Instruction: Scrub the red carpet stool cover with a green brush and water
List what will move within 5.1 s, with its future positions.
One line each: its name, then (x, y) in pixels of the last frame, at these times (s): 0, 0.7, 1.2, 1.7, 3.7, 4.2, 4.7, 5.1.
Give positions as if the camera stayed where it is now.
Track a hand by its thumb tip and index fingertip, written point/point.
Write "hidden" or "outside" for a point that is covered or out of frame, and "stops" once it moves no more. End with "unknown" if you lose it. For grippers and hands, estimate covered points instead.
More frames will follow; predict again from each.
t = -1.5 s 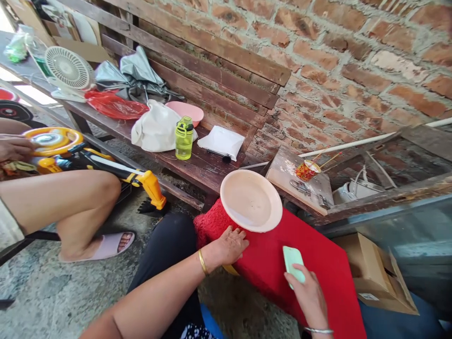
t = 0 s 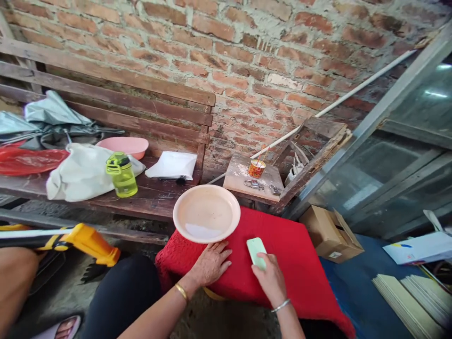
mint green scrub brush: (257, 253) (322, 282) (257, 308) (261, 290) (274, 220) (258, 210) (271, 214) (281, 218)
left hand: (230, 263)/(232, 252) (229, 262)/(233, 252) (259, 336)/(263, 288) (258, 311)/(259, 272) (277, 226)/(271, 216) (262, 219)/(258, 210) (277, 222)/(270, 216) (287, 228)/(281, 219)
right hand: (259, 264)/(259, 256) (312, 284)/(317, 282) (256, 314)/(253, 304) (277, 300)/(272, 286) unknown

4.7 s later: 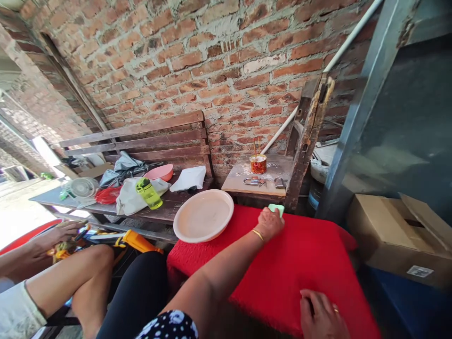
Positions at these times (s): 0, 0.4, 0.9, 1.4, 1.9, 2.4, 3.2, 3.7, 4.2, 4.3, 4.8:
mint green scrub brush: (276, 211) (294, 215) (271, 213) (321, 234) (256, 216) (242, 208) (266, 215) (286, 225) (275, 247) (269, 269) (265, 273)
left hand: (283, 220)/(277, 214) (302, 227)/(296, 216) (277, 223)/(272, 216) (328, 247)/(318, 234) (262, 225)/(257, 217) (247, 215)/(242, 213) (269, 222)/(262, 217) (292, 237)/(283, 228) (271, 262)/(274, 244) (264, 278)/(272, 260) (234, 260)/(241, 246)

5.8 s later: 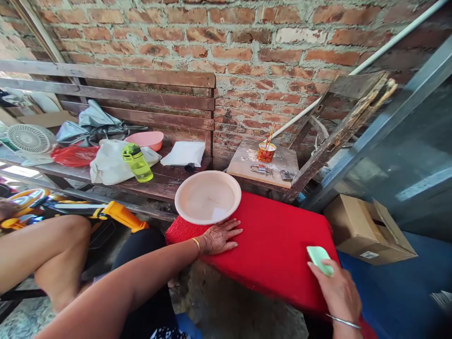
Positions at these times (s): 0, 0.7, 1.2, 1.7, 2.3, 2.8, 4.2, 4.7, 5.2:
mint green scrub brush: (321, 260) (359, 286) (288, 248) (272, 244) (295, 244) (355, 271) (362, 289) (292, 261) (277, 267)
right hand: (312, 261)/(320, 262) (341, 278)/(348, 280) (286, 259)/(288, 252) (273, 253)/(274, 244) (292, 256)/(295, 246) (336, 263)/(342, 264) (347, 282)/(354, 283) (290, 274)/(292, 266) (277, 278)/(280, 269)

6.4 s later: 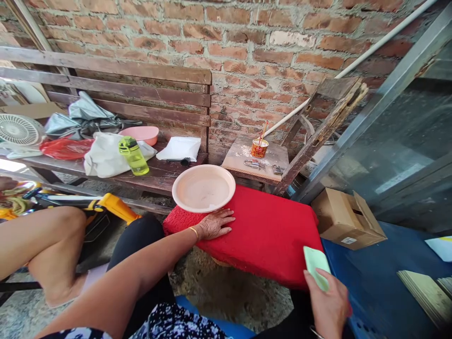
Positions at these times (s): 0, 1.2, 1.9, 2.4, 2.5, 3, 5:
mint green scrub brush: (318, 267) (338, 277) (324, 244) (310, 232) (333, 247) (260, 234) (307, 246)
left hand: (230, 229)/(235, 219) (230, 230)/(236, 220) (230, 230)/(235, 220) (230, 230)/(235, 220) (230, 230)/(235, 220) (229, 229)/(235, 219) (223, 267)/(227, 263)
right hand: (307, 269)/(313, 270) (325, 274)/(331, 275) (311, 241)/(319, 243) (302, 234)/(308, 235) (319, 241)/(327, 245) (261, 244)/(262, 237) (301, 249)/(308, 252)

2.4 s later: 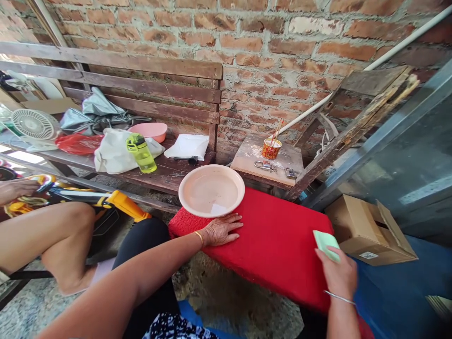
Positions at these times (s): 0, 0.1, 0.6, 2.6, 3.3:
mint green scrub brush: (327, 246) (354, 266) (270, 245) (323, 262) (254, 239)
left hand: (238, 237)/(243, 225) (238, 237)/(243, 225) (237, 235)/(243, 225) (230, 280)/(234, 276) (192, 193)/(186, 182)
right hand: (318, 248)/(324, 249) (337, 257)/(347, 263) (271, 256)/(273, 248) (317, 265)/(323, 268) (250, 248)/(257, 244)

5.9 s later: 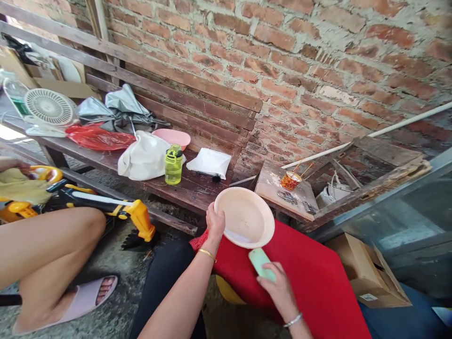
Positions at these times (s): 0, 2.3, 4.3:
mint green scrub brush: (262, 265) (272, 248) (330, 264)
right hand: (263, 277)/(263, 271) (272, 257)/(275, 251) (314, 256)/(318, 258)

